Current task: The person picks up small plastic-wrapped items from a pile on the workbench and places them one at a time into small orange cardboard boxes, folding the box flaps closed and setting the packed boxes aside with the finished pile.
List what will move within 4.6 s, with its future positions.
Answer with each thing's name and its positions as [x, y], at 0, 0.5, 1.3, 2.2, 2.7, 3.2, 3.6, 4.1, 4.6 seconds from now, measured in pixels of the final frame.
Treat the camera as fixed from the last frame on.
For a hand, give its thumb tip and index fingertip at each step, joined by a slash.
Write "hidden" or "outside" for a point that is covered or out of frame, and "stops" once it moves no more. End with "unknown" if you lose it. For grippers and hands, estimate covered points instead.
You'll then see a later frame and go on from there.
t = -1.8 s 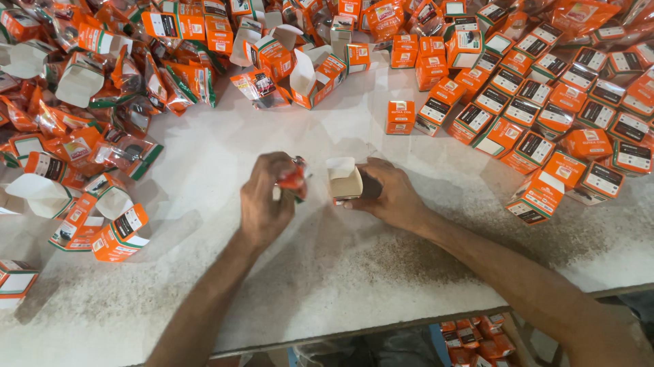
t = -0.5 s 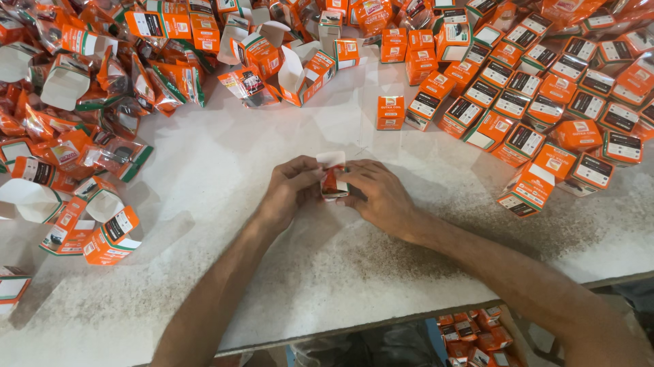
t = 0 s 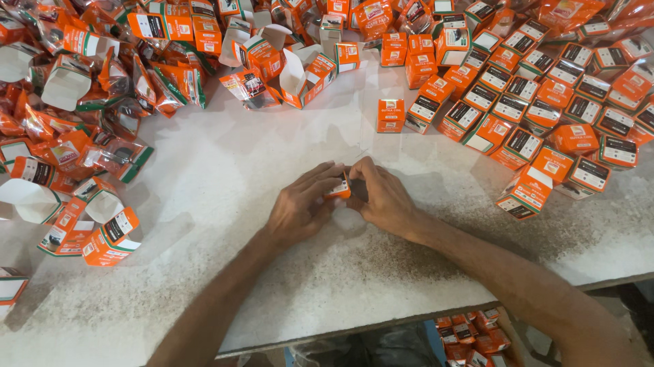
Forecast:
small orange cardboard box: [338, 187] [334, 185] [446, 53] stops
small orange cardboard box: [295, 84] [295, 84] [348, 136] [334, 181] [333, 179] [328, 184] [332, 182] [331, 184] [338, 186]
small orange cardboard box: [320, 69] [320, 69] [313, 112] [287, 129] stops
orange plastic-wrapped item: [248, 88] [248, 88] [248, 88] [254, 141] [337, 185] [335, 186] [334, 183] [331, 182] hidden
left hand: [333, 202]/[336, 183] [333, 203]/[335, 187] [354, 156]/[350, 137] [257, 155]/[222, 120] [334, 205]/[330, 185] [327, 185]/[310, 161] [336, 192]/[330, 178] [316, 180]/[328, 178] [335, 207]/[337, 184]
right hand: [343, 201]/[357, 174] [341, 207]/[333, 165] [352, 177]/[361, 124] [344, 207]/[343, 171] [344, 213]/[338, 179] [341, 213]/[340, 170] [341, 207]/[348, 166] [347, 206]/[337, 177] [343, 204]/[351, 172]

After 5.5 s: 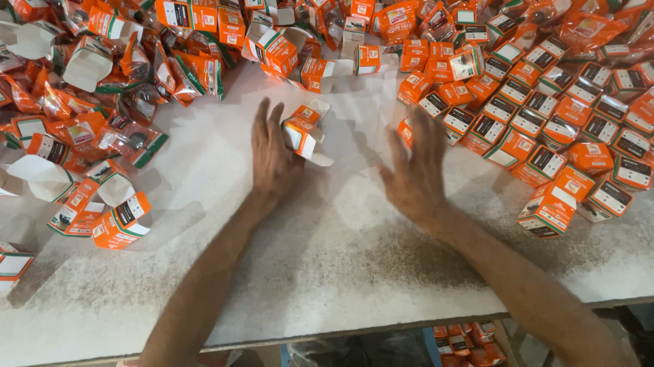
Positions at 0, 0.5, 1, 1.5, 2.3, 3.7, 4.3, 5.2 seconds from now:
small orange cardboard box: [306, 117] [334, 104] stops
small orange cardboard box: [301, 142] [385, 162] [346, 172] [350, 189] stops
orange plastic-wrapped item: hidden [203, 75] [210, 68] [349, 186] [345, 185] hidden hidden hidden
orange plastic-wrapped item: hidden [182, 79] [183, 79] [211, 133] stops
left hand: [297, 155]/[282, 108] [358, 178]/[351, 163] [220, 90]/[221, 49] [335, 209]/[343, 196] [348, 183]/[347, 173] [342, 207]/[344, 192] stops
right hand: [374, 164]/[388, 128] [357, 191]/[383, 131] [345, 196]/[352, 162] [346, 213]/[352, 180] [347, 213]/[356, 173] [351, 209]/[358, 185] [351, 209]/[358, 188] [355, 210]/[359, 193]

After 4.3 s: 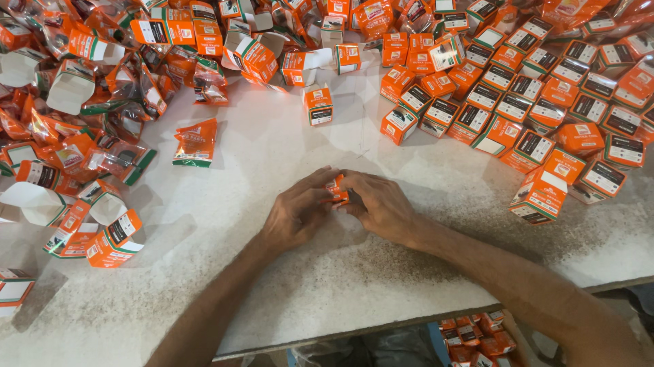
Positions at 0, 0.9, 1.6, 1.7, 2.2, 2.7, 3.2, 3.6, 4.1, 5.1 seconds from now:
small orange cardboard box: [318, 105] [318, 105] [329, 107] [352, 128] [324, 185] [328, 176] [327, 183] [325, 184] [329, 190] [406, 115]
small orange cardboard box: [336, 190] [336, 190] [366, 147] [372, 142] [376, 147] [376, 147] [376, 147] [376, 147] [376, 147] [418, 92]
orange plastic-wrapped item: [195, 143] [195, 143] [195, 143] [195, 143] [214, 136] [329, 186] [327, 187] [324, 185] hidden hidden
left hand: [327, 206]/[332, 194] [331, 205]/[327, 193] [330, 125]/[328, 99] [337, 154]/[342, 130] [219, 134]/[211, 124] [322, 196]/[325, 172] [322, 180]/[310, 160] [306, 181]/[322, 176] [327, 207]/[329, 183] [281, 58]/[251, 21]
right hand: [340, 209]/[344, 186] [344, 209]/[346, 192] [349, 176]/[368, 125] [353, 172]/[371, 121] [333, 205]/[331, 171] [342, 206]/[339, 170] [337, 209]/[342, 168] [342, 207]/[329, 180] [339, 207]/[347, 176] [392, 134]/[407, 92]

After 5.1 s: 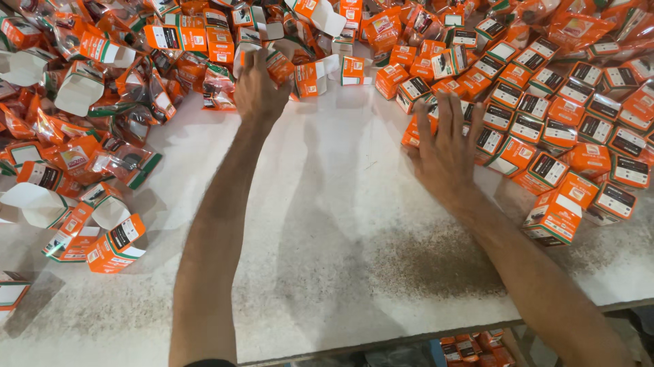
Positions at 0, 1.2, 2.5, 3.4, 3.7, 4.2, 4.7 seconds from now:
small orange cardboard box: [277, 67] [339, 195] [341, 199] [343, 200] [434, 96] [440, 80] [440, 80]
small orange cardboard box: hidden [242, 111] [260, 126] [260, 126] [260, 126] [364, 172] [351, 188]
orange plastic-wrapped item: [219, 89] [344, 200] [340, 200] hidden hidden hidden hidden
orange plastic-wrapped item: hidden hidden hidden hidden [193, 77] [193, 77] [246, 145]
left hand: [295, 68]/[266, 31] [339, 214]/[345, 190] [337, 191]/[332, 191] [337, 223]/[346, 206] [259, 147]/[263, 101] [261, 113]/[248, 80] [267, 150]/[240, 122]
right hand: [405, 149]/[423, 107] [345, 222]/[340, 188] [349, 220]/[341, 193] [348, 219]/[346, 184] [381, 159]/[402, 123] [352, 189]/[361, 159] [352, 209]/[354, 171]

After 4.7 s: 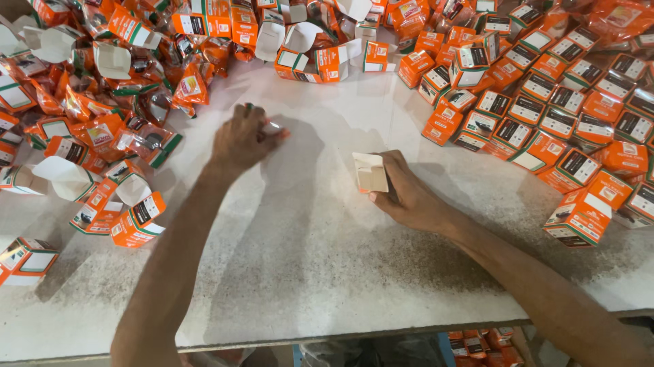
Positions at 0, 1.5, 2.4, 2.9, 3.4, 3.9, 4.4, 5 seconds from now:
small orange cardboard box: [370, 174] [360, 179] [365, 182] [458, 88] stops
small orange cardboard box: hidden [276, 145] [276, 145] [306, 153] [357, 97] [326, 126] [358, 170] [357, 196]
orange plastic-wrapped item: [266, 125] [363, 182] hidden hidden hidden hidden hidden hidden
orange plastic-wrapped item: [190, 90] [190, 90] [190, 90] [190, 90] [190, 90] [244, 103] [304, 144] [350, 207]
bunch of orange packets and boxes: hidden [214, 36] [214, 36] [214, 36] [204, 20] [231, 50] [257, 77] [257, 77]
left hand: [286, 132]/[260, 102] [347, 170]/[352, 172] [351, 203]/[369, 185] [313, 160]/[302, 141] [148, 4]/[121, 10] [228, 38]/[213, 42] [288, 160]/[286, 134] [340, 209]/[335, 203]
right hand: [370, 195]/[375, 156] [367, 202]/[368, 171] [370, 203]/[373, 187] [361, 190]/[376, 137] [371, 162]/[377, 130] [349, 173]/[354, 142] [362, 193]/[370, 165] [366, 216]/[366, 185]

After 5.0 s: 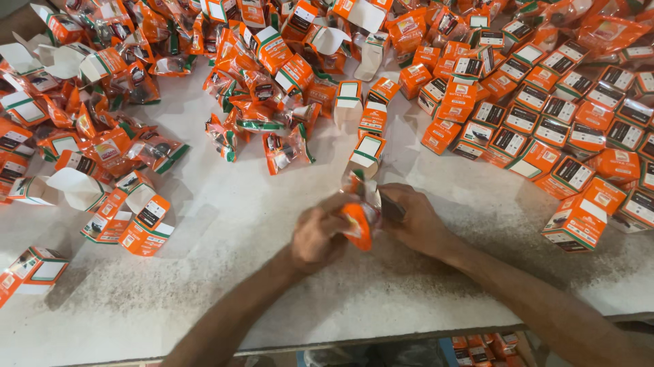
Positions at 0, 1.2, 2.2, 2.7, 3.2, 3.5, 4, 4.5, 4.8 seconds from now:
small orange cardboard box: [366, 202] [366, 207] [375, 211] [502, 115] [539, 111] stops
small orange cardboard box: [366, 155] [366, 155] [366, 155] [387, 159] [380, 200] [387, 200] [383, 201] [375, 200] [374, 203]
orange plastic-wrapped item: [285, 149] [285, 149] [285, 149] [285, 149] [288, 145] [362, 205] [380, 203] [372, 200] [368, 200]
left hand: [348, 216]/[344, 210] [344, 198]/[360, 196] [370, 230]/[365, 218] [386, 184]/[370, 151] [299, 159]/[298, 128] [352, 211]/[349, 202] [367, 212]/[372, 192] [363, 194]/[361, 193] [355, 202]/[364, 195]
right hand: [374, 223]/[373, 192] [376, 231]/[369, 202] [375, 231]/[375, 193] [440, 165]/[454, 125] [374, 224]/[376, 185] [378, 230]/[378, 198] [377, 230]/[375, 191] [371, 227]/[387, 184] [382, 228]/[370, 193]

